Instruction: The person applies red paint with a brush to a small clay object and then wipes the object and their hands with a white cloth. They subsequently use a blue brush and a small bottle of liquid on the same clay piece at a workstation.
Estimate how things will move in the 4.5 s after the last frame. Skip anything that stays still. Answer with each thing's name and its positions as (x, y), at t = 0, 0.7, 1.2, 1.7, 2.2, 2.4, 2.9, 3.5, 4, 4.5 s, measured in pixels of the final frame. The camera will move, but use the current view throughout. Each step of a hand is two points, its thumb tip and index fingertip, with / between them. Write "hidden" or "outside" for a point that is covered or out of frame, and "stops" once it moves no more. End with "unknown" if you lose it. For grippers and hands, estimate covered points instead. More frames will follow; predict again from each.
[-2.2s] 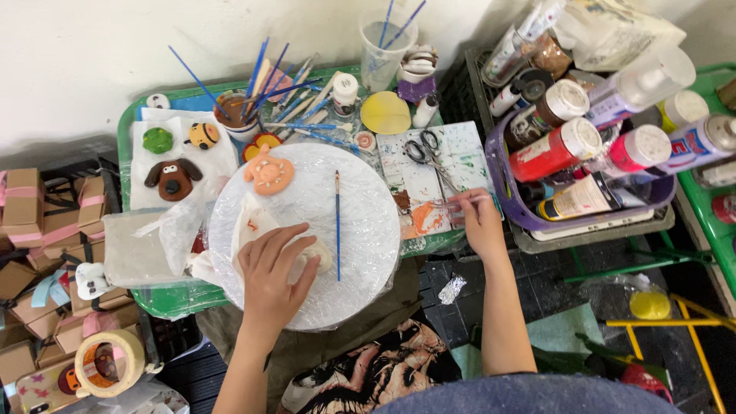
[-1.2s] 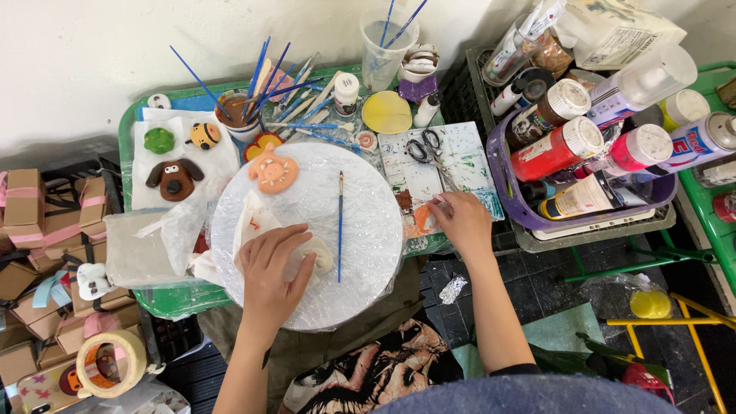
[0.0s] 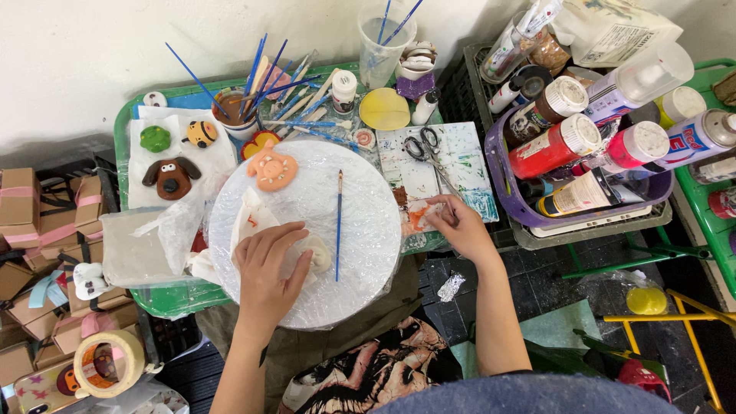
pink-handled craft tool: (430, 210) (430, 217) (438, 209) (378, 212) (267, 218) (274, 208) (278, 211) (278, 204) (282, 205) hidden
paint-stained white tissue: (253, 223) (253, 223) (253, 223) (266, 263) (274, 270) (275, 265) stops
left hand: (310, 254)/(304, 233) (310, 254)/(302, 233) (309, 254)/(303, 234) (245, 257)/(233, 240) (262, 252)/(244, 223) (270, 252)/(257, 228) (284, 253)/(265, 220) (247, 240)/(240, 233) (277, 247)/(261, 220) (273, 245)/(260, 218)
right hand: (429, 218)/(430, 205) (432, 216)/(429, 217) (440, 208)/(437, 207) (364, 218)/(361, 215) (262, 227)/(266, 218) (268, 222)/(268, 208) (275, 218)/(282, 215) (274, 213)/(269, 211) (280, 214)/(272, 213) (377, 175)/(366, 168)

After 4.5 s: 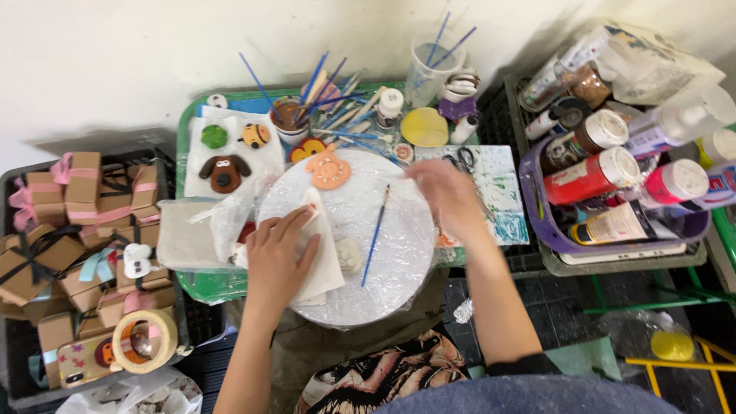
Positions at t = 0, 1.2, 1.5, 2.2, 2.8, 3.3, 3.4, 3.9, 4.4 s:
pink-handled craft tool: hidden (453, 228) (460, 229) (385, 222) (326, 203) (399, 194) (417, 204) (496, 245) (488, 246)
paint-stained white tissue: (319, 253) (319, 246) (320, 246) (314, 248) (313, 257) (318, 249) (318, 247) (320, 236) (321, 235)
left hand: (318, 240)/(309, 212) (319, 236)/(306, 207) (318, 235)/(306, 207) (296, 226)/(293, 215) (312, 236)/(310, 208) (315, 236)/(308, 208) (313, 236)/(303, 208) (329, 246)/(316, 214) (328, 247)/(316, 216)
right hand: (420, 184)/(410, 176) (447, 235)/(453, 236) (454, 234)/(455, 232) (371, 230)/(370, 224) (319, 213)/(320, 208) (382, 198)/(390, 191) (439, 192)/(439, 193) (490, 242)/(481, 243) (482, 243)/(477, 249)

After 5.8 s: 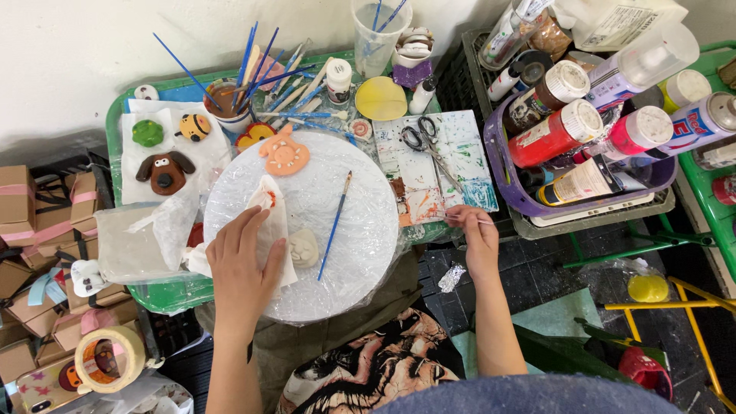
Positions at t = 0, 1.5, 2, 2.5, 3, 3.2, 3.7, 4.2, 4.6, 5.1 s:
pink-handled craft tool: (467, 220) (465, 219) (474, 218) (458, 217) (460, 222) (473, 219) (305, 213) (300, 211) (302, 210) (307, 202)
paint-stained white tissue: (274, 231) (275, 231) (275, 231) (274, 232) (275, 232) (273, 232) (281, 255) stops
right hand: (471, 213)/(460, 220) (472, 214)/(461, 215) (484, 214)/(473, 216) (458, 212)/(451, 212) (465, 214)/(456, 214) (481, 215)/(469, 213) (300, 217)/(289, 203) (307, 226)/(288, 217) (328, 224)/(302, 219) (322, 216)/(304, 204)

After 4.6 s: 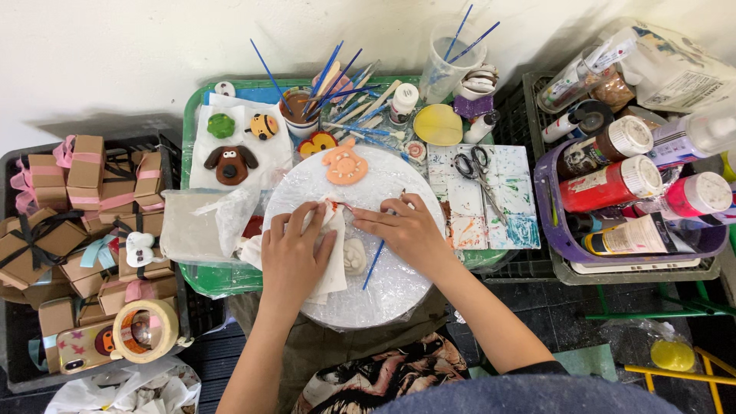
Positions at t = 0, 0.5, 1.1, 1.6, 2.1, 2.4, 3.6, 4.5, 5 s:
pink-handled craft tool: (358, 212) (365, 204) (365, 201) (366, 201) (378, 204) (365, 207) (352, 212) (413, 195) (417, 201)
left hand: (332, 235)/(321, 209) (329, 235)/(322, 208) (328, 237)/(322, 212) (328, 239)/(323, 214) (326, 239)/(322, 215) (314, 226)/(308, 219) (324, 231)/(323, 225) (321, 230)/(320, 223) (321, 232)/(317, 226)
right hand: (380, 229)/(357, 219) (377, 220)/(363, 206) (376, 196)/(371, 182) (372, 192)/(374, 186) (395, 188)/(393, 181) (377, 192)/(376, 186) (359, 199)/(365, 195) (425, 164)/(437, 169) (425, 191)/(436, 172)

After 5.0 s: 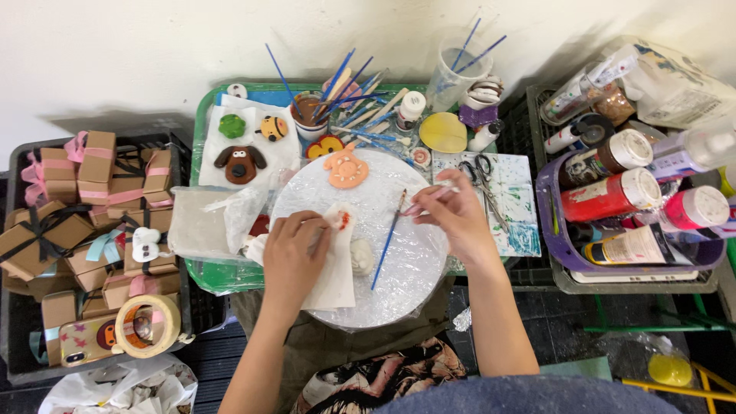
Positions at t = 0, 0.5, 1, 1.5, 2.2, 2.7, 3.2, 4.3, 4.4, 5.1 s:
pink-handled craft tool: (421, 205) (507, 250) (485, 243) (489, 240) (490, 240) (491, 243) (486, 245) (485, 246) (490, 248) (480, 246)
right hand: (430, 195)/(441, 176) (493, 249)/(519, 233) (479, 241)/(498, 235) (481, 239)/(503, 238) (479, 235)/(503, 236) (479, 238)/(506, 236) (480, 237)/(501, 240) (477, 237)/(492, 241) (478, 237)/(495, 240) (470, 235)/(486, 240)

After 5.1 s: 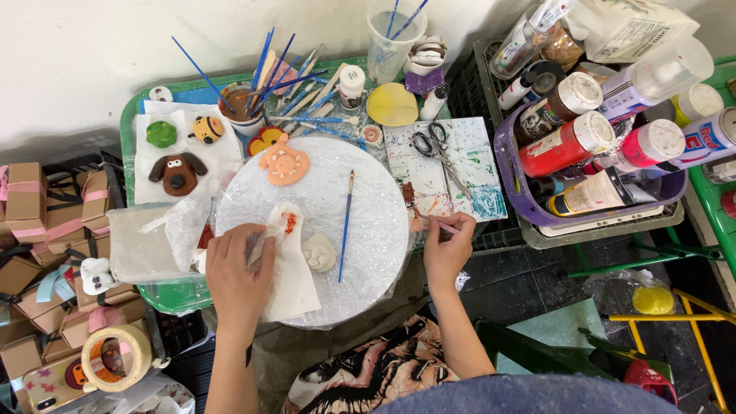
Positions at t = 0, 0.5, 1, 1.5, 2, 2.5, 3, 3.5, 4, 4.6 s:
pink-handled craft tool: (443, 225) (452, 223) (407, 224) (332, 247) (321, 258) (329, 266) (325, 276) (344, 282) (343, 271) (334, 279)
paint-stained white tissue: (289, 263) (290, 264) (281, 276) (295, 290) (318, 296) (335, 305) (338, 318) (322, 308) (339, 302) (335, 323)
left hand: (271, 241)/(260, 232) (271, 240)/(260, 231) (272, 239)/(260, 225) (276, 260)/(267, 238) (285, 270)/(292, 255) (305, 278)/(303, 267) (306, 277)/(308, 268) (284, 264)/(286, 254) (308, 276)/(308, 262) (309, 282)/(306, 273)
right hand: (431, 216)/(449, 219) (442, 214)/(458, 222) (403, 228)/(419, 224) (337, 255)/(346, 249) (326, 261)/(331, 258) (331, 272)/(339, 268) (332, 278)/(340, 280) (356, 282)/(361, 285) (357, 274)/(365, 274) (342, 280)/(346, 281)

